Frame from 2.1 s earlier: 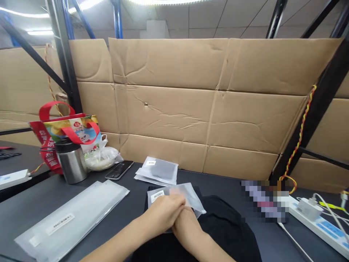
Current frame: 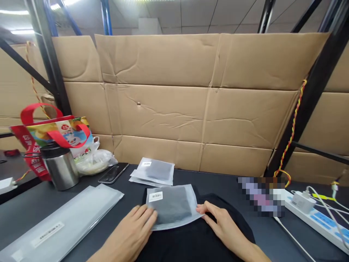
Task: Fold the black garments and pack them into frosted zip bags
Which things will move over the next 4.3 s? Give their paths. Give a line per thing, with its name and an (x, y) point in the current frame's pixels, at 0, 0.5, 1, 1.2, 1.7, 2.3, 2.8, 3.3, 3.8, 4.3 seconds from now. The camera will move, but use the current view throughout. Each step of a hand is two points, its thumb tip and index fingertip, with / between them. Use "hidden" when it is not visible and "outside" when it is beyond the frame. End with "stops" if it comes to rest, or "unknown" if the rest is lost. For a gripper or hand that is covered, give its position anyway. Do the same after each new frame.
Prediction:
black garment: (172, 205) (167, 163) (160, 165) hidden hidden hidden hidden hidden hidden hidden
frosted zip bag with barcode label: (172, 206) (166, 163) (158, 166) (155, 165) stops
black garment: (185, 240) (185, 240) (185, 240) (185, 240) (180, 223) (181, 231) (182, 232) (183, 233) (187, 218) (183, 217)
left hand: (145, 227)/(157, 220) (144, 172)/(163, 164) (147, 177)/(155, 165) (147, 191)/(149, 187) (143, 193)/(145, 194) (147, 219)/(163, 207) outside/(147, 244) (146, 225)/(145, 231) (149, 194)/(144, 202) (148, 198)/(152, 195)
right hand: (203, 213)/(202, 218) (200, 212)/(197, 206) (194, 235)/(187, 212) (194, 210)/(189, 199) (194, 189)/(191, 188) (196, 207)/(186, 200) unknown

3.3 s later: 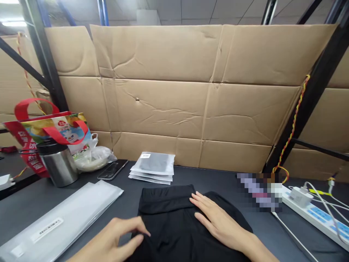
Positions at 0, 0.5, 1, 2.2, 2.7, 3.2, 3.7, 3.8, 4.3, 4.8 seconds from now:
black garment: (183, 228) (187, 213) (183, 213) (181, 214) (187, 211) (189, 210) (187, 210) (187, 210) (178, 207) (173, 211)
left hand: (146, 220)/(145, 226) (148, 190)/(144, 198) (148, 194)/(152, 191) (148, 195)/(153, 183) (151, 211)/(160, 198) (196, 221)/(206, 203) (194, 223)/(207, 212) unknown
right hand: (198, 216)/(191, 200) (213, 203)/(212, 204) (189, 221)/(183, 195) (175, 214)/(168, 199) (212, 197)/(207, 187) (226, 210)/(208, 196) (231, 205)/(213, 189) (234, 209)/(214, 189) (212, 194)/(200, 174) (196, 197)/(197, 187)

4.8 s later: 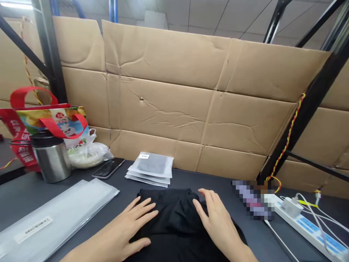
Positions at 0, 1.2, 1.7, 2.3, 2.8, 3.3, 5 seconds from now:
black garment: (172, 215) (172, 214) (172, 213) (174, 210) (163, 209) (160, 210) (165, 224)
frosted zip bag with barcode label: (52, 220) (52, 220) (52, 220) (52, 220) (52, 220) (52, 220) (146, 210)
left hand: (150, 240)/(162, 213) (140, 237)/(152, 228) (141, 236)/(153, 230) (149, 234)/(160, 225) (149, 230)/(159, 227) (124, 205)/(125, 202) (166, 204)/(167, 213)
right hand: (196, 202)/(196, 192) (195, 207)/(202, 213) (196, 205)/(203, 199) (202, 196)/(200, 191) (157, 231)/(159, 198) (176, 226)/(157, 200) (181, 240)/(156, 220)

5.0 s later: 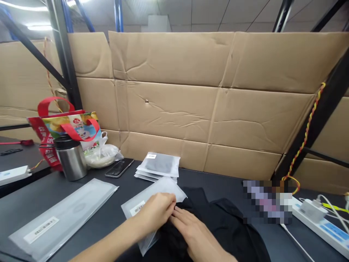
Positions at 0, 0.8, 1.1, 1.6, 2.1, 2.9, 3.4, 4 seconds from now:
black garment: (172, 222) (183, 208) (186, 204) (185, 204) (183, 204) (182, 203) (186, 204) (186, 203)
frosted zip bag with barcode label: (153, 207) (179, 203) (185, 205) (183, 205) (182, 205) (182, 204) (187, 204) (186, 203)
left hand: (172, 202)/(173, 211) (190, 211)/(190, 220) (187, 203)/(192, 206) (175, 226)/(185, 201) (180, 229)/(192, 214) (147, 227)/(158, 232) (171, 218)/(175, 215) (178, 229)/(182, 200)

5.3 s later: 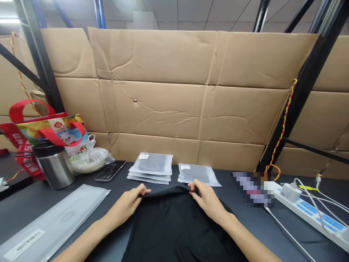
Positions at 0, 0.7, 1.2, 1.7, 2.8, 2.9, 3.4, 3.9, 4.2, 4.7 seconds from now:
black garment: (183, 226) (183, 232) (186, 231) (186, 209) (185, 203) (186, 203) (170, 201) (169, 205) (169, 205) (195, 206)
left hand: (141, 197)/(148, 196) (142, 217)/(152, 202) unknown
right hand: (194, 192)/(190, 191) (200, 207)/(190, 202) (198, 206)/(191, 201) unknown

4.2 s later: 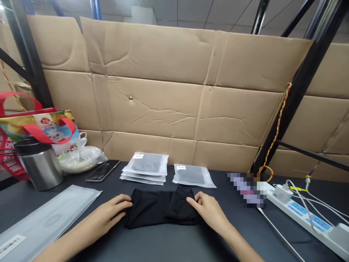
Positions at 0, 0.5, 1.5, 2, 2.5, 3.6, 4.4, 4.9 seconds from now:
black garment: (162, 207) (189, 207) (176, 208) (181, 195) (173, 213) (170, 200) (166, 203) (163, 202)
frosted zip bag with barcode label: (43, 223) (43, 223) (25, 235) (125, 228) (158, 209) (167, 200) (164, 207) (166, 205)
left hand: (122, 211)/(134, 208) (159, 215)/(166, 216) (106, 200)/(97, 204) (142, 234)/(138, 245) (175, 208)/(174, 214) (177, 210)/(184, 214) (164, 215)/(170, 193) (193, 210)/(192, 215)
right hand: (191, 196)/(197, 205) (212, 195)/(214, 195) (174, 230)/(170, 200) (188, 200)/(182, 189) (197, 234)/(169, 213) (167, 217)/(159, 200) (196, 210)/(188, 205) (198, 208)/(196, 215)

